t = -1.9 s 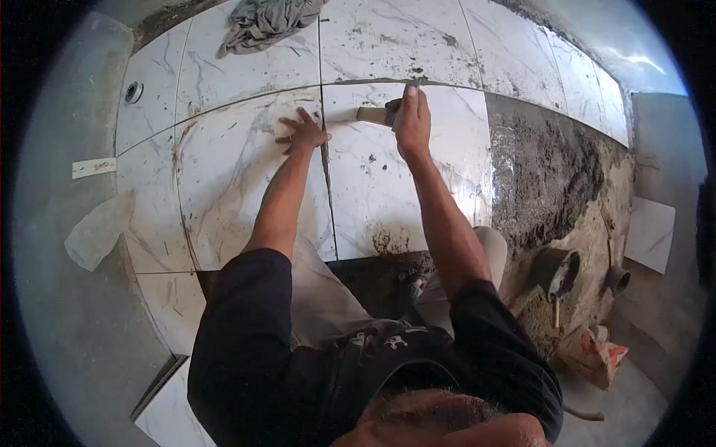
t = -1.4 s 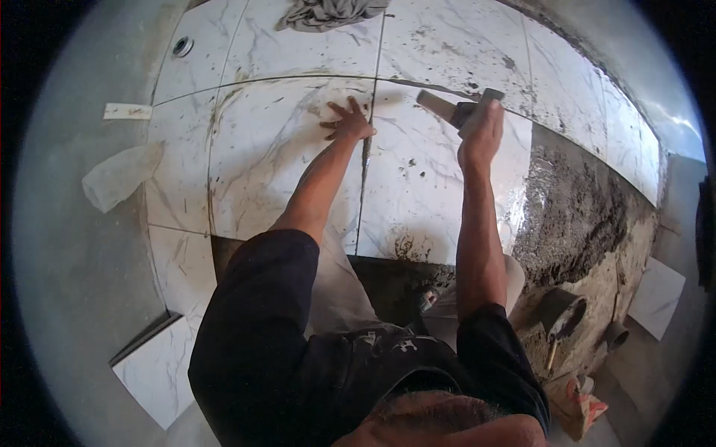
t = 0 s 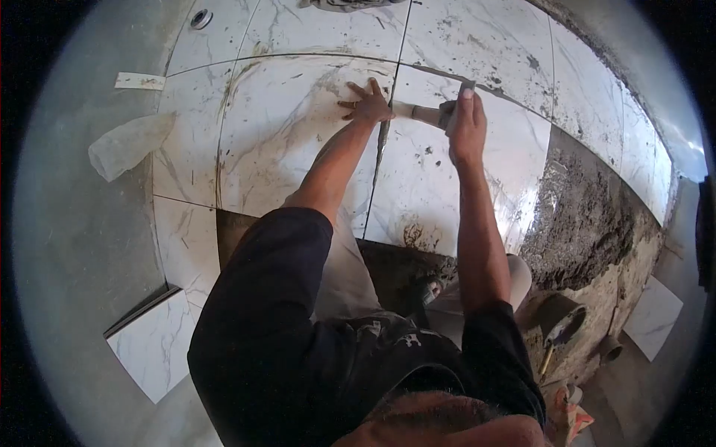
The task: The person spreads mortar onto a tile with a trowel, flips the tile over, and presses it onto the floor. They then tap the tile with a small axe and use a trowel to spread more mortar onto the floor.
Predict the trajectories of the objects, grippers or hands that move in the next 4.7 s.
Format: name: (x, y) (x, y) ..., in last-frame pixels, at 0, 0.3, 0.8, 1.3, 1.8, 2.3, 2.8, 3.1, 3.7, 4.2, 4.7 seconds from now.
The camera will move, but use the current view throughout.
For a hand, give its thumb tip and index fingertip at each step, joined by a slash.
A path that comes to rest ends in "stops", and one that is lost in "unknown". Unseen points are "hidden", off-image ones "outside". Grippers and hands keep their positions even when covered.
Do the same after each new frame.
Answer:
small axe with wooden handle: (441, 116) (436, 130) (425, 174) (422, 174) (441, 117) (472, 109) (517, 115) (544, 114) (557, 133) (537, 119) (482, 93)
right hand: (474, 92)/(458, 94) (467, 105)/(450, 109) (458, 155)/(440, 157) (451, 154)/(438, 157) (473, 90)/(457, 92) (507, 82)/(489, 85) (551, 95)/(533, 94) (577, 106)/(561, 101) (599, 128)/(586, 121) (577, 105)/(562, 102) (521, 70)/(502, 71)

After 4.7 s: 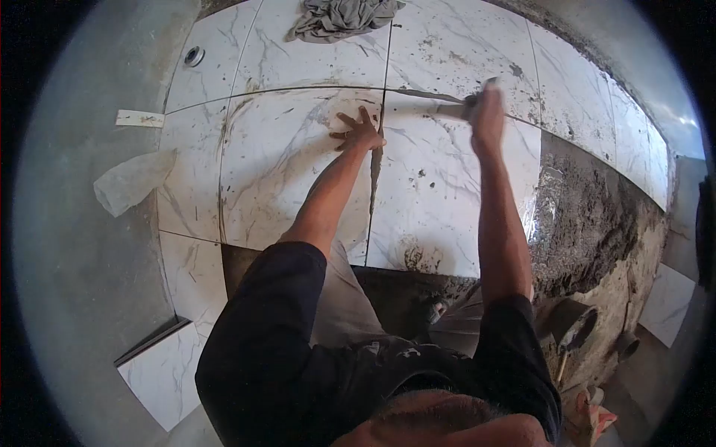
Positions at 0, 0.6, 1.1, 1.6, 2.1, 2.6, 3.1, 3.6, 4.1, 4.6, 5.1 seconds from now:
small axe with wooden handle: (463, 111) (432, 122) (462, 133) (538, 136) (568, 147) (570, 149) (563, 144) (549, 148) (567, 127) (561, 149) (560, 153)
left hand: (384, 139)/(360, 104) (384, 136)/(360, 104) (382, 138)/(360, 105) (386, 141)/(362, 105) (387, 142)/(362, 104) (387, 142)/(360, 104) (387, 143)/(362, 105) (382, 139)/(358, 104) (473, 171)/(477, 140) (468, 169)/(474, 138) unknown
right hand: (497, 82)/(480, 85) (454, 84)/(439, 95) (495, 105)/(478, 108) (572, 121)/(557, 120) (599, 139)/(584, 136) (598, 139)/(586, 135) (593, 129)/(581, 127) (578, 119)/(569, 120) (571, 123)/(568, 124) (590, 135)/(575, 128) (590, 145)/(576, 138)

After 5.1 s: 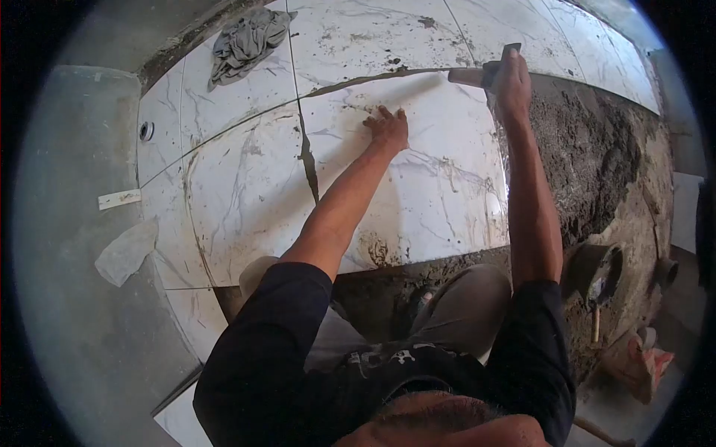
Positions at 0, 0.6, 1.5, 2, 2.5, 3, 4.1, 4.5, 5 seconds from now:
small axe with wooden handle: (480, 77) (492, 89) (479, 92) (411, 163) (423, 175) (482, 121) (462, 113) (483, 98) (480, 102)
right hand: (508, 48)/(494, 51) (523, 56)/(510, 59) (501, 63)/(496, 66) (428, 139)/(423, 132) (450, 140)/(444, 134) (530, 107)/(512, 101) (495, 89)/(491, 88) (529, 78)/(508, 76) (533, 81)/(514, 79)

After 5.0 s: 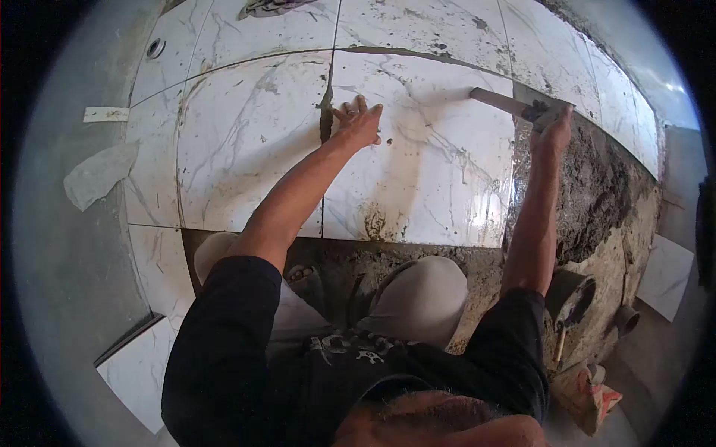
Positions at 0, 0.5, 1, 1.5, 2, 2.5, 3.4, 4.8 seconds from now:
small axe with wooden handle: (518, 108) (530, 118) (488, 150) (483, 146) stops
trowel with wooden handle: (565, 323) (565, 323) (565, 323) (565, 323) (565, 323) (565, 323) (571, 320) (533, 122)
left hand: (377, 138)/(379, 104) (375, 138)/(378, 104) (409, 132)/(399, 92) (424, 133)/(420, 88) (429, 137)/(425, 92) (424, 133)/(422, 90) (418, 193)/(413, 164) (421, 206)/(414, 161)
right hand: (573, 108)/(555, 100) (581, 124)/(565, 112) (507, 184)/(496, 179) (496, 180)/(482, 187) (495, 195)/(482, 202) (461, 354)/(461, 357) (571, 336)/(571, 335) (546, 135)/(545, 136)

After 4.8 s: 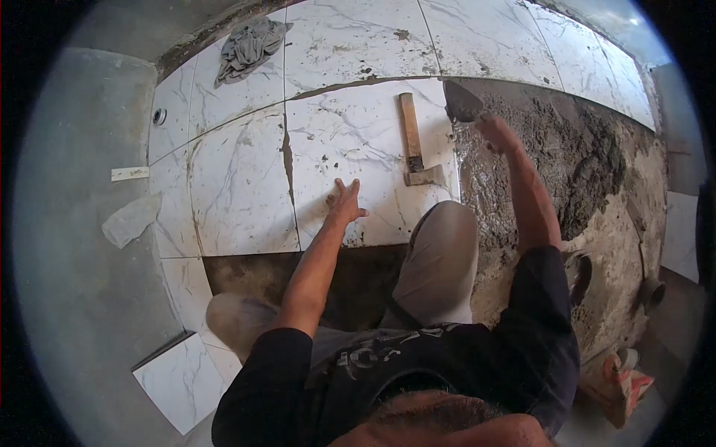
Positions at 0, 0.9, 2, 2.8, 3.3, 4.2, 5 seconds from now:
trowel with wooden handle: (469, 110) (478, 252) (501, 125) (513, 120) (536, 123) (569, 176) (476, 118)
right hand: (477, 118)/(479, 119) (482, 278)/(484, 272) (500, 144)/(503, 139) (511, 139)/(511, 139) (542, 142)/(544, 141) (568, 181)/(562, 187) (496, 136)/(496, 130)

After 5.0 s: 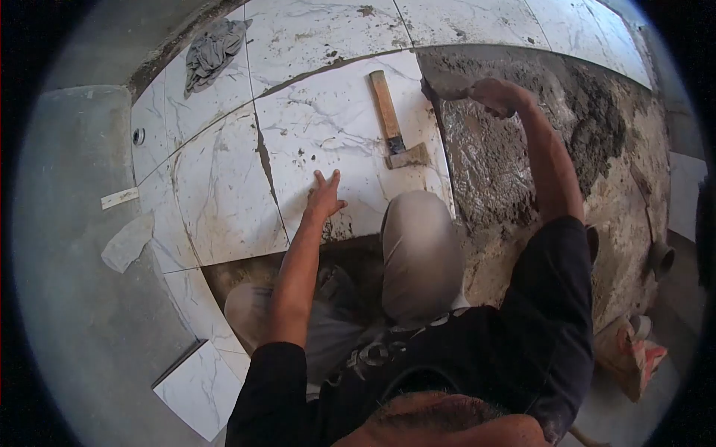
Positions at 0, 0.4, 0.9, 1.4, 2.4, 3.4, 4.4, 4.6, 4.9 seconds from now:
trowel with wooden handle: (455, 88) (485, 191) (485, 208) (473, 131) (500, 199) (542, 216) (581, 171) (576, 169) (577, 180)
right hand: (480, 105)/(479, 99) (519, 211)/(510, 204) (484, 251)/(491, 233) (469, 156)/(473, 150) (489, 234)/(497, 224) (527, 226)/(531, 227) (568, 182)/(576, 182) (569, 178)/(573, 180) (565, 198)/(569, 198)

